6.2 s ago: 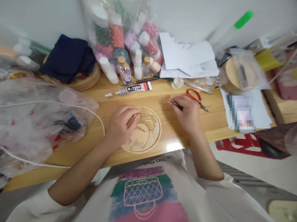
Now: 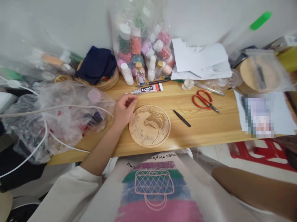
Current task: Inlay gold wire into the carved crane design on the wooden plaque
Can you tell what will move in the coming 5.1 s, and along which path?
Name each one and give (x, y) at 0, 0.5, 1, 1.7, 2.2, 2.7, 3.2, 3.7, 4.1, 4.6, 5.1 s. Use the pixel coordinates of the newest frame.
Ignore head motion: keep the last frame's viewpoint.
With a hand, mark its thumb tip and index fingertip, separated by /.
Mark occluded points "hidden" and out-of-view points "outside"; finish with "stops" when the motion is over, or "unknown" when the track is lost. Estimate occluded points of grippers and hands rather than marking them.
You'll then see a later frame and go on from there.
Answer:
thin gold wire: (131, 94) (132, 94) (132, 94) (133, 96) (168, 152) (168, 155) (167, 150) (172, 142) (171, 143) (169, 142) (204, 129)
left hand: (135, 101)/(137, 98) (136, 101)/(137, 99) (137, 101)/(137, 99) (135, 102)/(138, 100) (169, 158)/(166, 154) (166, 159)/(161, 158) (164, 151)/(162, 152) (167, 143)/(167, 143) (168, 143)/(168, 145) (168, 143)/(168, 145) (137, 134)/(135, 122)

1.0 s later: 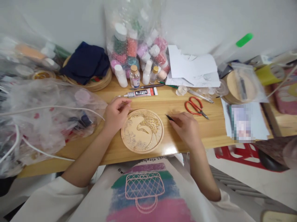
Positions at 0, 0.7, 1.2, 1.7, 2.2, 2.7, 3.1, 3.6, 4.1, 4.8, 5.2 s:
round wooden plaque with crane design: (142, 131) (142, 131) (142, 131) (142, 131) (142, 131) (142, 131) (142, 131) (142, 131) (143, 131) (147, 127) (149, 128)
thin gold wire: (125, 97) (126, 100) (161, 158) (160, 162) (160, 157) (165, 149) (164, 149) (162, 149) (196, 136) (185, 143) (184, 145)
left hand: (130, 105)/(131, 103) (129, 106)/(132, 104) (162, 165)/(159, 161) (159, 166)/(154, 165) (157, 158)/(155, 159) (160, 150)/(160, 149) (161, 150)/(161, 151) (161, 149)/(161, 152) (129, 140)/(128, 127) (140, 117)/(144, 111) (147, 109)/(148, 108)
right hand: (171, 119)/(169, 119) (174, 109)/(171, 109) (163, 161)/(161, 162) (163, 163)/(160, 165) (163, 159)/(159, 161) (168, 151)/(164, 152) (167, 152)/(163, 151) (166, 152)/(163, 151) (194, 138)/(196, 140) (189, 137)/(187, 136) (185, 138)/(184, 139)

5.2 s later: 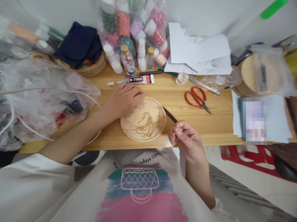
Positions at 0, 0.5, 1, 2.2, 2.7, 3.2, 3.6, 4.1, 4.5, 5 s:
round wooden plaque with crane design: (143, 119) (149, 114) (151, 112) (151, 112) (151, 112) (151, 112) (151, 112) (151, 112) (151, 112) (159, 113)
black tweezers: (170, 115) (170, 115) (170, 115) (170, 115) (176, 106) (179, 99) (181, 94) (178, 92) (180, 88) (182, 93)
thin gold wire: (174, 137) (170, 140) (155, 146) (133, 126) (133, 127) (136, 128) (142, 117) (140, 124) (139, 118) (142, 113)
left hand: (140, 97)/(143, 97) (150, 94)/(146, 93) (154, 152)/(152, 160) (128, 131)/(131, 132) (125, 133)/(130, 130) (131, 133)/(133, 134) (135, 123)/(137, 122) (135, 129)/(138, 128) (135, 125)/(138, 123) (139, 117)/(143, 117)
right hand: (176, 130)/(176, 131) (172, 133)/(173, 134) (156, 146)/(159, 144) (175, 111)/(175, 110) (179, 113)/(175, 112) unknown

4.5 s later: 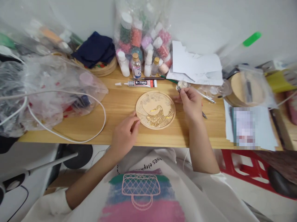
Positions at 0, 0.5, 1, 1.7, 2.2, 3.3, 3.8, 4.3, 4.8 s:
round wooden plaque with crane design: (155, 110) (159, 113) stops
black tweezers: (180, 93) (181, 97) (182, 96) (179, 96) (179, 92) (166, 113) (164, 114) stops
thin gold wire: (142, 116) (145, 112) (149, 108) (142, 116) (142, 117) (144, 117) (145, 116) (145, 117) (146, 114)
left hand: (137, 122)/(140, 121) (142, 115)/(145, 116) (145, 108)/(148, 110) (139, 118)/(142, 118) (139, 119)/(142, 120) (140, 120)/(142, 119) (140, 119)/(142, 119) (140, 119)/(142, 119) (143, 118)/(144, 116)
right hand: (178, 89)/(179, 93) (182, 96)/(181, 101) (182, 93)/(183, 101) (177, 93)/(178, 88) (165, 98)/(162, 89) (156, 115)/(153, 113) (154, 117)/(151, 116) stops

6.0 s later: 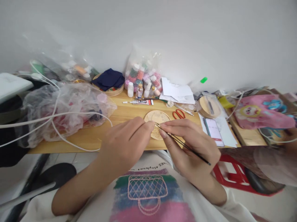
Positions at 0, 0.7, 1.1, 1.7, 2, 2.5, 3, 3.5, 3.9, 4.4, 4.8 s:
black tweezers: (184, 144) (177, 121) (173, 121) (172, 109) (166, 112) (156, 127) (152, 140) (155, 137) (154, 131) (153, 119) (166, 105)
thin gold wire: (155, 124) (158, 112) (155, 117) (157, 109) (157, 107) (148, 119) (145, 133) (147, 130) (146, 126) hidden hidden
left hand: (151, 128)/(151, 128) (155, 115)/(155, 117) (153, 117)/(153, 121) (155, 111)/(154, 113) (155, 107)/(156, 112) (146, 119)/(147, 123) (143, 134)/(144, 136) (144, 131)/(145, 133) (144, 125)/(145, 129) (143, 114)/(143, 119) (154, 102)/(155, 105)
right hand: (163, 134)/(160, 131) (163, 119)/(161, 112) (161, 120)/(159, 117) (164, 108)/(161, 107) (160, 107)/(155, 107) (149, 122)/(147, 122) (146, 134)/(145, 135) (148, 131)/(147, 133) (148, 127)/(147, 129) (147, 115)/(146, 117) (159, 103)/(157, 106)

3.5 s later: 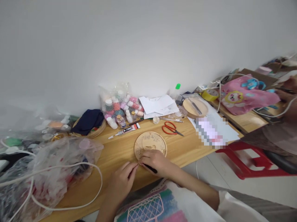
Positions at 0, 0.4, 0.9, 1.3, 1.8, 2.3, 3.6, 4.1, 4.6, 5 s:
black tweezers: (149, 167) (146, 162) (142, 145) (151, 125) stops
left hand: (134, 167)/(138, 167) (132, 161)/(136, 163) (129, 146)/(133, 150) (139, 126)/(141, 129) stops
right hand: (140, 163)/(140, 165) (138, 159)/(138, 161) (135, 145)/(134, 146) (143, 126)/(143, 129) stops

